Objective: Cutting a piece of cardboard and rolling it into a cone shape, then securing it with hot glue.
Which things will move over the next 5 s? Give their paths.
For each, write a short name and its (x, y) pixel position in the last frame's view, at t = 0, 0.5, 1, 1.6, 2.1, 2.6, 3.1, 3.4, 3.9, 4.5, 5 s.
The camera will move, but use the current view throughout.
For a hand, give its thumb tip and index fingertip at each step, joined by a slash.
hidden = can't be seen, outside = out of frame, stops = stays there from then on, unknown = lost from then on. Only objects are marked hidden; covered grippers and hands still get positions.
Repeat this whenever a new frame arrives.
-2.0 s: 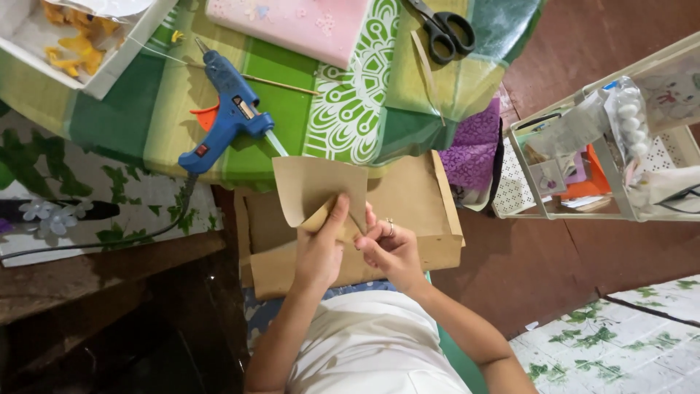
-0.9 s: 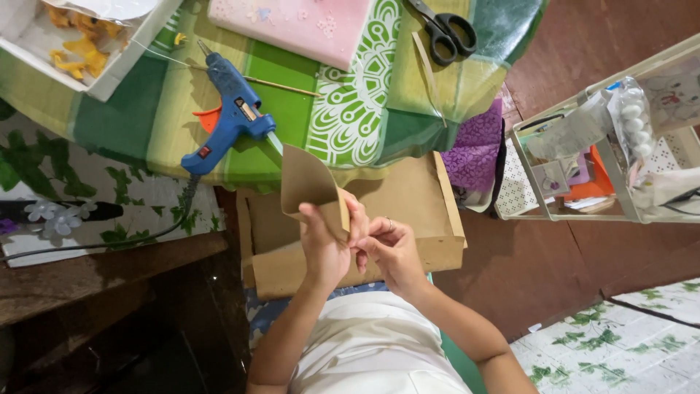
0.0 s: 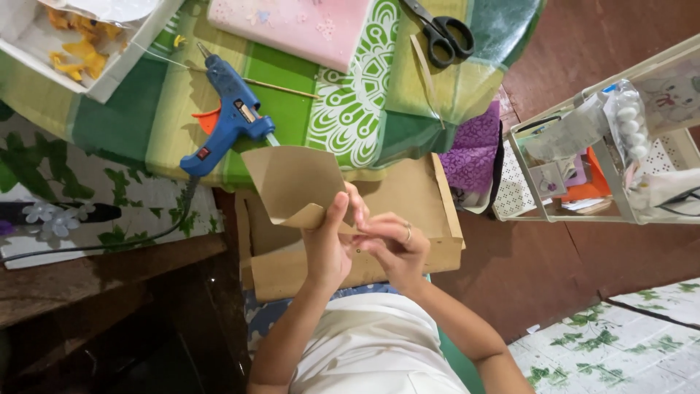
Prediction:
brown cardboard piece: (303, 192) (318, 204) (300, 191) (308, 199) (313, 166) (364, 194) (347, 253) (355, 263) (365, 278) (368, 280) (377, 282)
left hand: (341, 188)/(355, 198) (355, 194)/(366, 213) (345, 187)/(362, 211) (343, 197)/(363, 211) (363, 197)/(351, 210) (328, 213)/(342, 202) (344, 238)/(347, 225) (354, 240)/(359, 243) (363, 251)/(363, 234) (354, 243)/(353, 231) (356, 250)/(355, 241)
right hand: (353, 244)/(360, 231) (368, 228)/(379, 235) (350, 228)/(362, 224) (359, 233)/(361, 234) (368, 227)/(371, 205) (376, 187)/(406, 173) (359, 245)/(349, 221) (364, 247)/(355, 229) (370, 253)/(358, 241) (376, 254)/(366, 232) (376, 254)/(368, 238)

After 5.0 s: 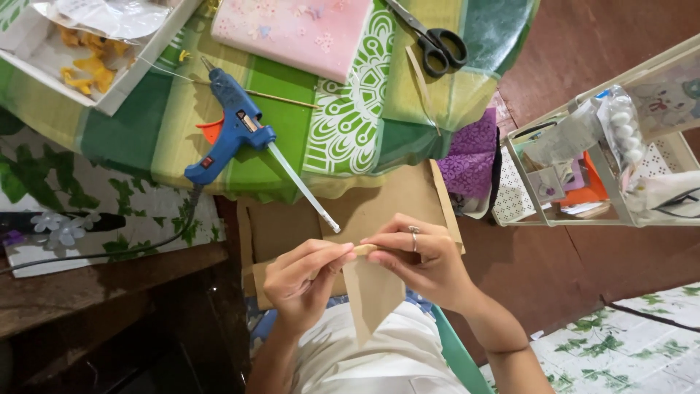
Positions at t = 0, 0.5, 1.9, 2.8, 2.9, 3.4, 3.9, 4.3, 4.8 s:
brown cardboard piece: (372, 289) (367, 294) (360, 188) (335, 190) (331, 193) (336, 198) (333, 212) (333, 206) (342, 226)
left hand: (350, 258)/(350, 248) (360, 268)/(358, 257) (364, 227)/(359, 229) (372, 221)/(361, 197) (367, 218)/(354, 189) (362, 227)/(356, 232) (366, 260)/(369, 246) (365, 242)/(337, 261) (352, 280)/(353, 269)
right hand: (371, 261)/(362, 245) (371, 268)/(362, 254) (369, 234)/(375, 220) (332, 226)/(339, 207) (334, 222)/(343, 201) (350, 218)/(336, 226) (346, 233)/(344, 233) (371, 228)/(355, 173) (360, 268)/(357, 234)

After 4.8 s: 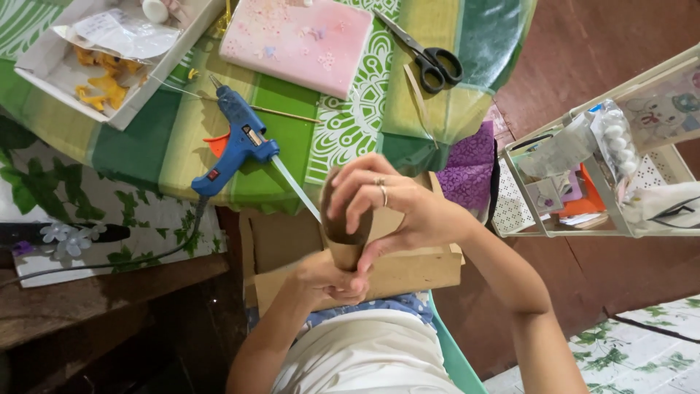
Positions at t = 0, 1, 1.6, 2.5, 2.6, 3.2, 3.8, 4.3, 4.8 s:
brown cardboard piece: (345, 232) (339, 190) (347, 202) (359, 203) (356, 212) (354, 223) (349, 201) (345, 208) (297, 186)
left hand: (354, 286)/(355, 275) (379, 225)/(352, 234) (385, 240)/(373, 227) (362, 264)/(359, 253) (366, 265)/(360, 251) (394, 272)/(355, 257) (380, 244)/(347, 170) (372, 243)/(362, 228) (343, 189)/(341, 207)
right hand: (362, 272)/(359, 239) (337, 221)/(356, 211) (345, 230)/(365, 213) (361, 226)/(372, 214) (362, 229)/(368, 223) (356, 252)/(366, 245) (355, 212)/(367, 211) (342, 209)/(333, 208) (362, 229)/(364, 214)

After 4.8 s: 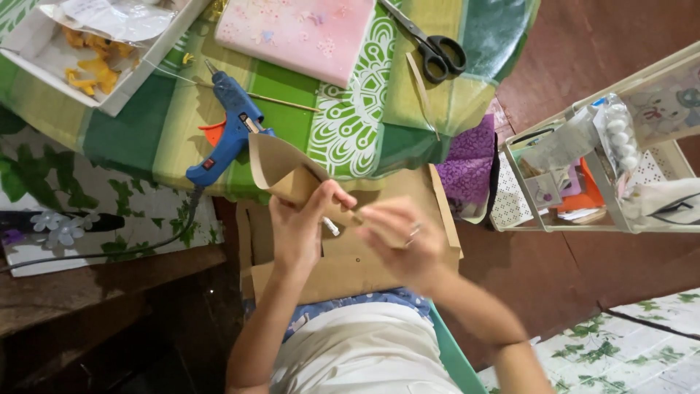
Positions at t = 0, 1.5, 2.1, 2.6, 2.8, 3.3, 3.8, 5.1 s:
brown cardboard piece: (293, 181) (299, 201) (288, 181) (290, 176) (291, 175) (292, 160) (297, 174) (290, 176)
left hand: (340, 184)/(338, 202) (354, 187)/(355, 204) (345, 177)/(342, 191) (348, 175)/(340, 185) (353, 178)/(347, 190) (337, 156)/(338, 175) (350, 162)/(350, 177) (340, 156)/(341, 172)
right hand: (360, 225)/(362, 210) (350, 214)/(358, 211) (337, 211)/(339, 213) (336, 207)/(339, 212) (338, 201)/(342, 206) (354, 189)/(352, 189) stops

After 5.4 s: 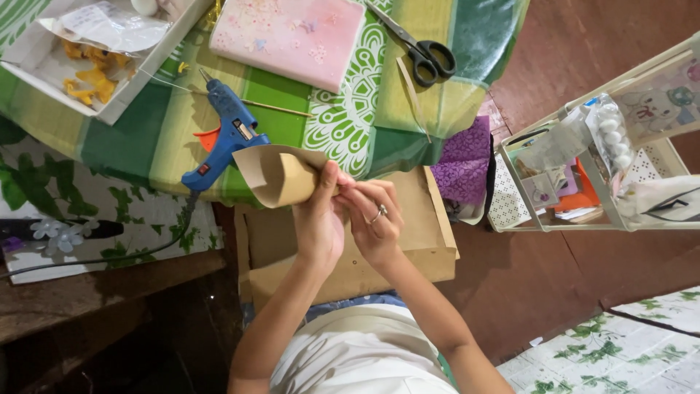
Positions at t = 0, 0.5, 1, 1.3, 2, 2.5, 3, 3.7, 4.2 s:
brown cardboard piece: (284, 177) (297, 173) (302, 177) (309, 180) (340, 192) (347, 188) (342, 191) (335, 209) (337, 194)
left hand: (331, 165)/(335, 174) (352, 181)/(341, 166) (364, 185)/(350, 183) (371, 182)/(357, 189) (355, 189)/(352, 193) (368, 218)/(357, 216) (372, 214)/(356, 227) (335, 210)/(334, 205) (362, 214)/(342, 218)
right hand: (339, 191)/(341, 189) (351, 190)/(352, 191) (353, 184)/(353, 177) (350, 193)/(347, 195) (358, 178)/(358, 188) (366, 183)/(385, 196) (367, 167)/(353, 162) (356, 209)/(366, 194) (349, 171)/(351, 179)

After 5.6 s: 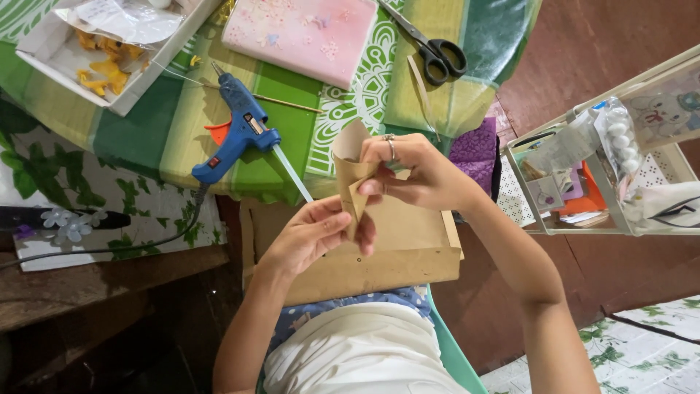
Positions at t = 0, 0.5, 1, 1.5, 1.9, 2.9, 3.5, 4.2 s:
brown cardboard piece: (353, 181) (362, 191) (339, 249) (352, 245) (343, 209) (340, 267) (340, 261) (261, 236)
left hand: (346, 213)/(372, 204) (367, 237)/(374, 216) (373, 247)/(360, 235) (372, 237)/(364, 219) (378, 235)/(360, 232) (373, 275)/(351, 272) (361, 299)/(346, 275) (308, 236)/(293, 239)
right hand: (360, 187)/(368, 187) (375, 207)/(380, 200) (361, 248)/(358, 253) (370, 258)/(378, 253) (367, 224)/(354, 200) (393, 297)/(367, 268) (349, 294)/(349, 286) unknown

